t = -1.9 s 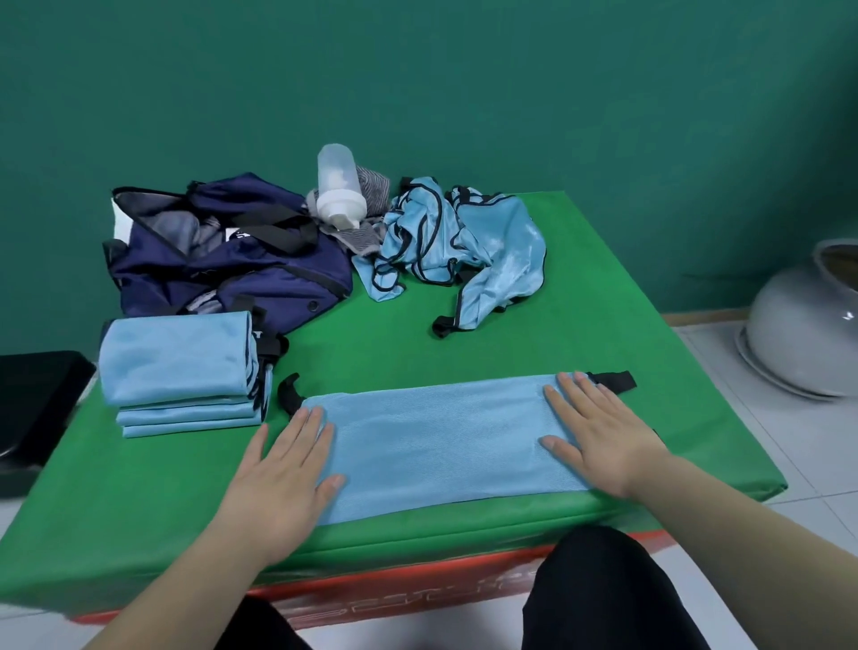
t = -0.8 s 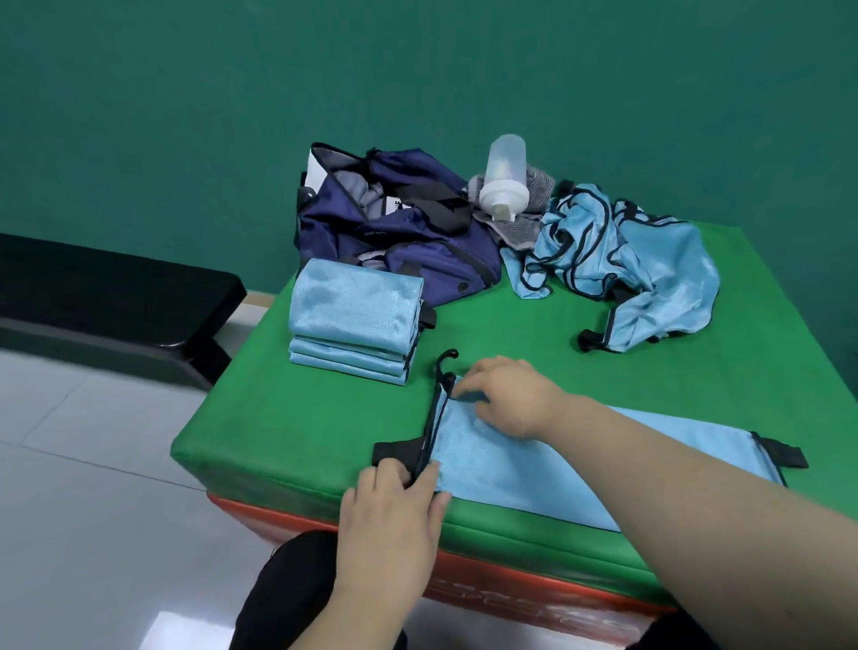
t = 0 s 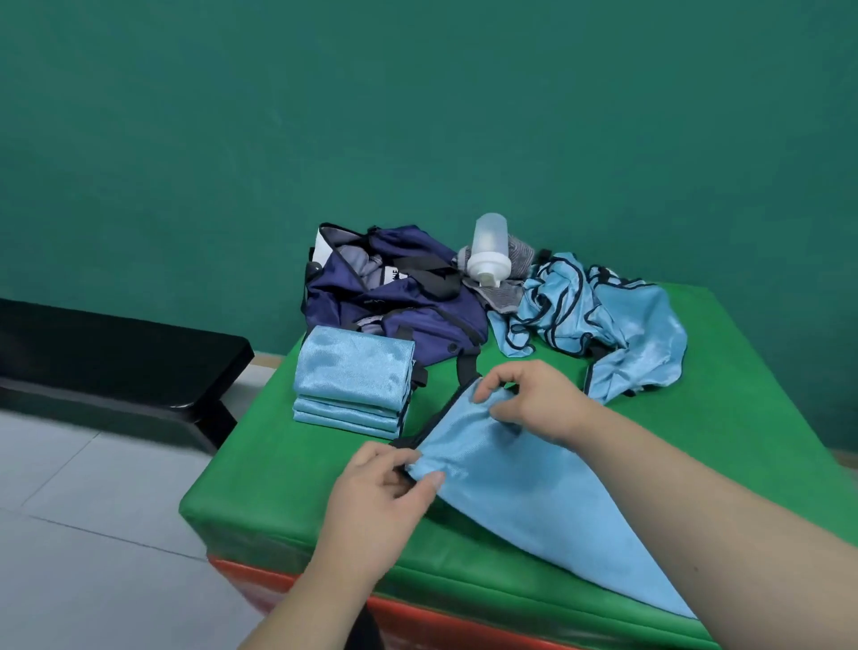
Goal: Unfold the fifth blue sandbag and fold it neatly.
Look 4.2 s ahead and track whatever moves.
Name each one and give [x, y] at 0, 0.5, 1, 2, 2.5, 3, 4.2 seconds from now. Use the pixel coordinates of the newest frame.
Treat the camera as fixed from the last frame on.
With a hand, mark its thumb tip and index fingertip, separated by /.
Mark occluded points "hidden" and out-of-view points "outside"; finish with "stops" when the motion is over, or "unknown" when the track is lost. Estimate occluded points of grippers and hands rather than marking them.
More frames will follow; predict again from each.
light blue sandbag with black trim: [550, 503] [580, 431] [603, 385] [626, 265] [553, 476] [550, 464] [531, 466]
left hand: [434, 479]/[425, 461] [459, 332]/[501, 283] [549, 282]/[558, 220] [553, 253]/[592, 209] [496, 534]/[522, 502] [497, 488]/[518, 454] [447, 450]/[461, 445]
right hand: [502, 412]/[481, 406] [623, 307]/[622, 277] [671, 271]/[678, 227] [695, 272]/[708, 226] [618, 548]/[614, 519] [598, 511]/[585, 480] [486, 380]/[482, 369]

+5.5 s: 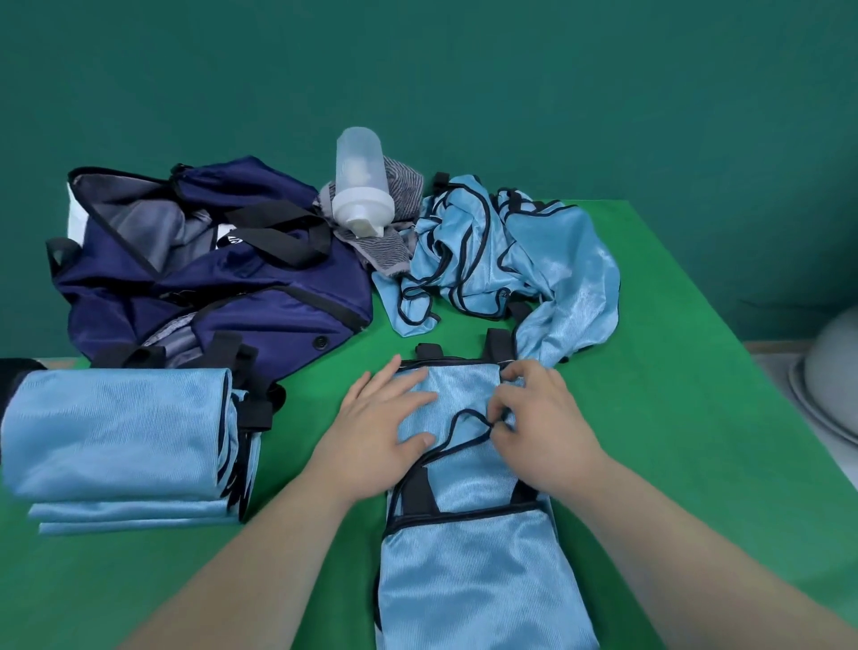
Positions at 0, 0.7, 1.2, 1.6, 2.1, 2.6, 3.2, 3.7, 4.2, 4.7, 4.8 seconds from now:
light blue sandbag with black trim: [469, 509] [468, 506] [466, 499] [476, 502] [478, 501] [480, 513] [480, 526] [486, 525] [512, 564] [492, 495] [485, 478]
left hand: [436, 431]/[441, 387] [429, 434]/[440, 397] [398, 417]/[434, 403] [404, 414]/[443, 398] [432, 422]/[444, 392] [413, 432]/[427, 422] [424, 549]/[420, 498] [409, 556]/[423, 525] [424, 569]/[454, 557] [417, 438]/[427, 393] [410, 412]/[420, 368]
right hand: [497, 423]/[491, 421] [490, 398]/[509, 395] [487, 397]/[512, 408] [513, 397]/[531, 374] [499, 416]/[509, 399] [560, 460]/[559, 447] [541, 555]/[541, 496] [553, 553]/[546, 513] [584, 572]/[594, 534] [557, 420]/[582, 414] [544, 397]/[564, 396]

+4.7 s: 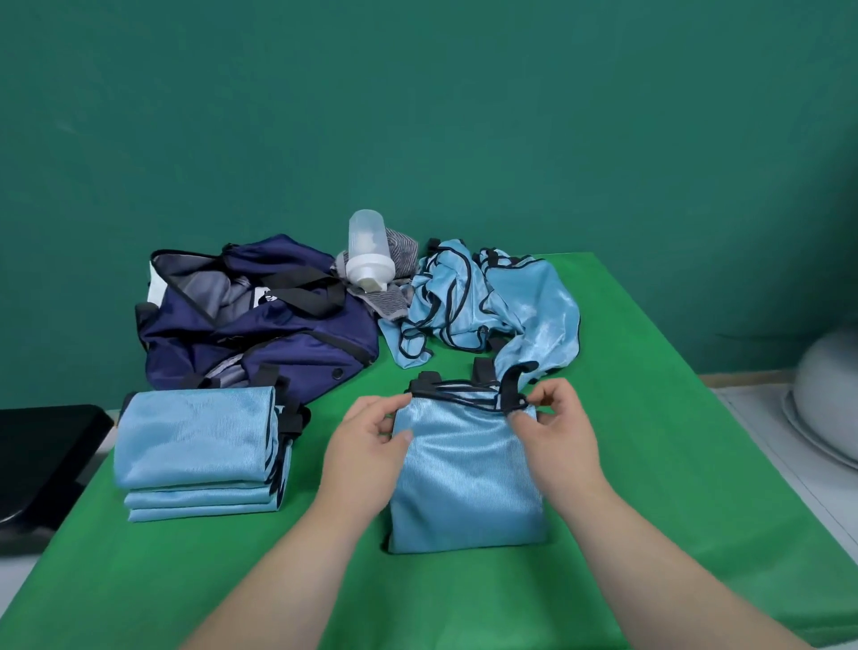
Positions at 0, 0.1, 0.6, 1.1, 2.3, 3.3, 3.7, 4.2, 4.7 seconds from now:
light blue sandbag with black trim: [465, 469] [462, 462] [460, 456] [449, 548] [444, 547] [442, 549] [456, 577] [446, 534] [450, 530]
left hand: [410, 431]/[414, 395] [405, 415]/[412, 381] [415, 413]/[418, 388] [388, 505]/[394, 467] [401, 544]/[402, 483] outside/[422, 600] [399, 631]/[407, 618] [391, 516]/[367, 464] [433, 542]/[438, 505]
right hand: [515, 416]/[529, 407] [508, 402]/[520, 399] [484, 411]/[481, 390] [477, 492]/[475, 449] [472, 541]/[466, 469] [510, 608]/[502, 598] [536, 610]/[518, 578] [501, 484]/[505, 456] [486, 485]/[488, 461]

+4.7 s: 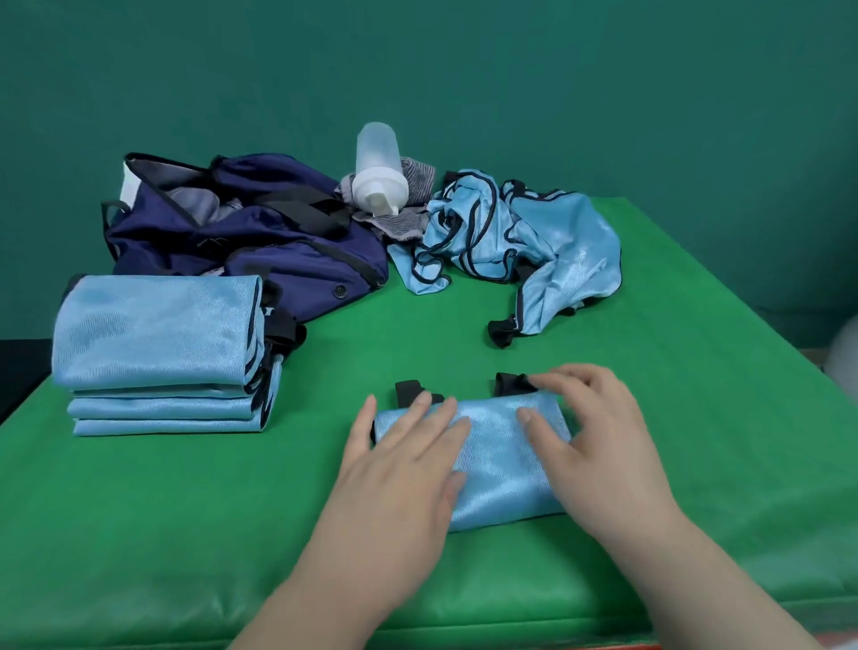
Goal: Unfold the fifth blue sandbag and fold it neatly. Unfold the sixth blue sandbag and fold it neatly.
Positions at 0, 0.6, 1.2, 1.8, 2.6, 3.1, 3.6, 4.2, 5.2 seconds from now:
light blue sandbag with black trim: [480, 460] [459, 459] [466, 465] [468, 455] [270, 406] [134, 270] [183, 316] [196, 329] [196, 321]
left hand: [458, 472]/[463, 432] [448, 468]/[456, 434] [416, 450]/[416, 409] [404, 454]/[415, 408] [164, 448]/[158, 338] [25, 281]/[29, 205] [97, 319]/[128, 270] [133, 331]/[140, 287] [420, 311]/[435, 278]
right hand: [527, 406]/[528, 381] [485, 469]/[471, 404] [532, 447]/[498, 411] [532, 445]/[517, 408] [359, 410]/[327, 344] [219, 271]/[173, 208] [219, 312]/[214, 283] [224, 337]/[226, 304] [483, 280]/[475, 253]

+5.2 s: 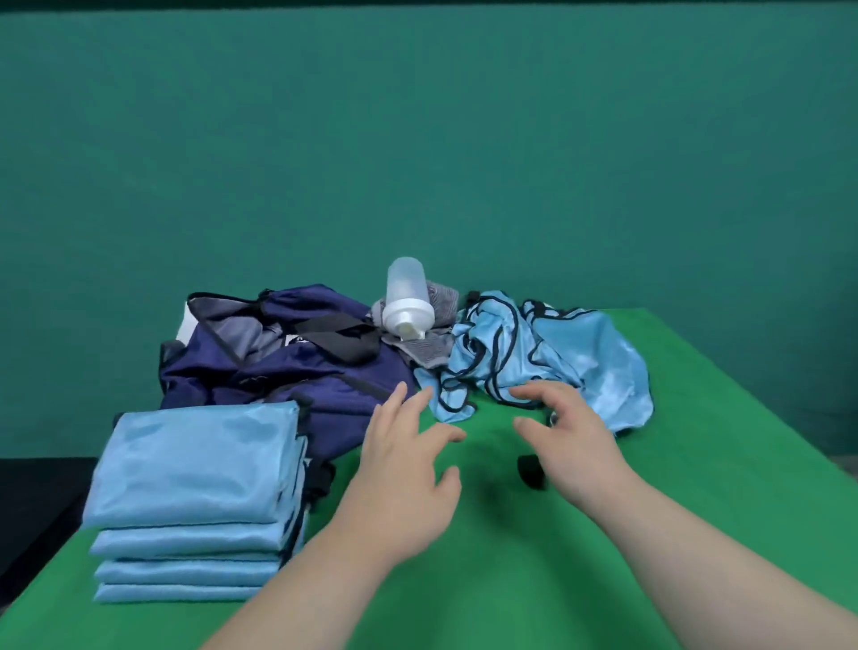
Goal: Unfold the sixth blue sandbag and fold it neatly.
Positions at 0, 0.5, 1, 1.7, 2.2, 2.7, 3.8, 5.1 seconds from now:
light blue sandbag with black trim: [599, 369] [600, 382] [588, 435] [584, 465] [608, 485] [594, 459] [571, 474] outside
left hand: [455, 462]/[468, 425] [514, 470]/[521, 450] [528, 484]/[523, 469] [514, 497]/[517, 488] [509, 495]/[518, 503] [520, 497]/[522, 498] unknown
right hand: [516, 423]/[507, 395] [595, 431]/[598, 428] [583, 527]/[585, 527] [625, 377]/[608, 352] [605, 368]/[588, 358] [605, 342]/[608, 335] unknown

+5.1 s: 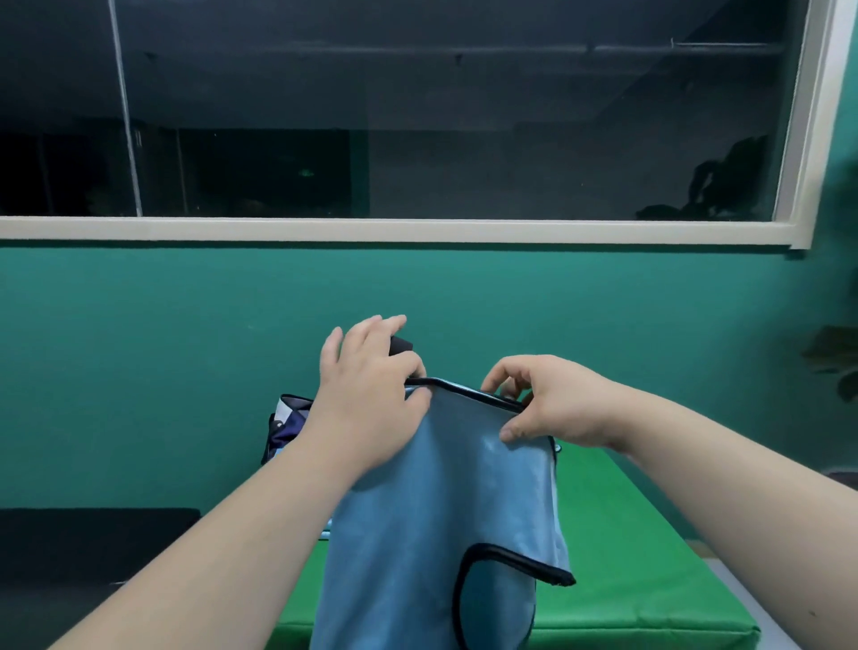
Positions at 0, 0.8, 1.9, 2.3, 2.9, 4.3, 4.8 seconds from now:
light blue sandbag with black trim: [442, 529] [460, 533] [512, 577] [475, 591] [435, 594] [441, 574] [417, 554]
left hand: [425, 384]/[418, 383] [386, 405]/[385, 412] [479, 437]/[477, 436] [430, 436]/[456, 435] [426, 456]/[409, 470] [317, 415]/[322, 424] [338, 387]/[345, 392]
right hand: [503, 440]/[487, 402] [521, 412]/[522, 403] [483, 436]/[470, 402] [484, 468]/[460, 426] [461, 482]/[458, 489] [571, 486]/[559, 484] [526, 539]/[518, 529]

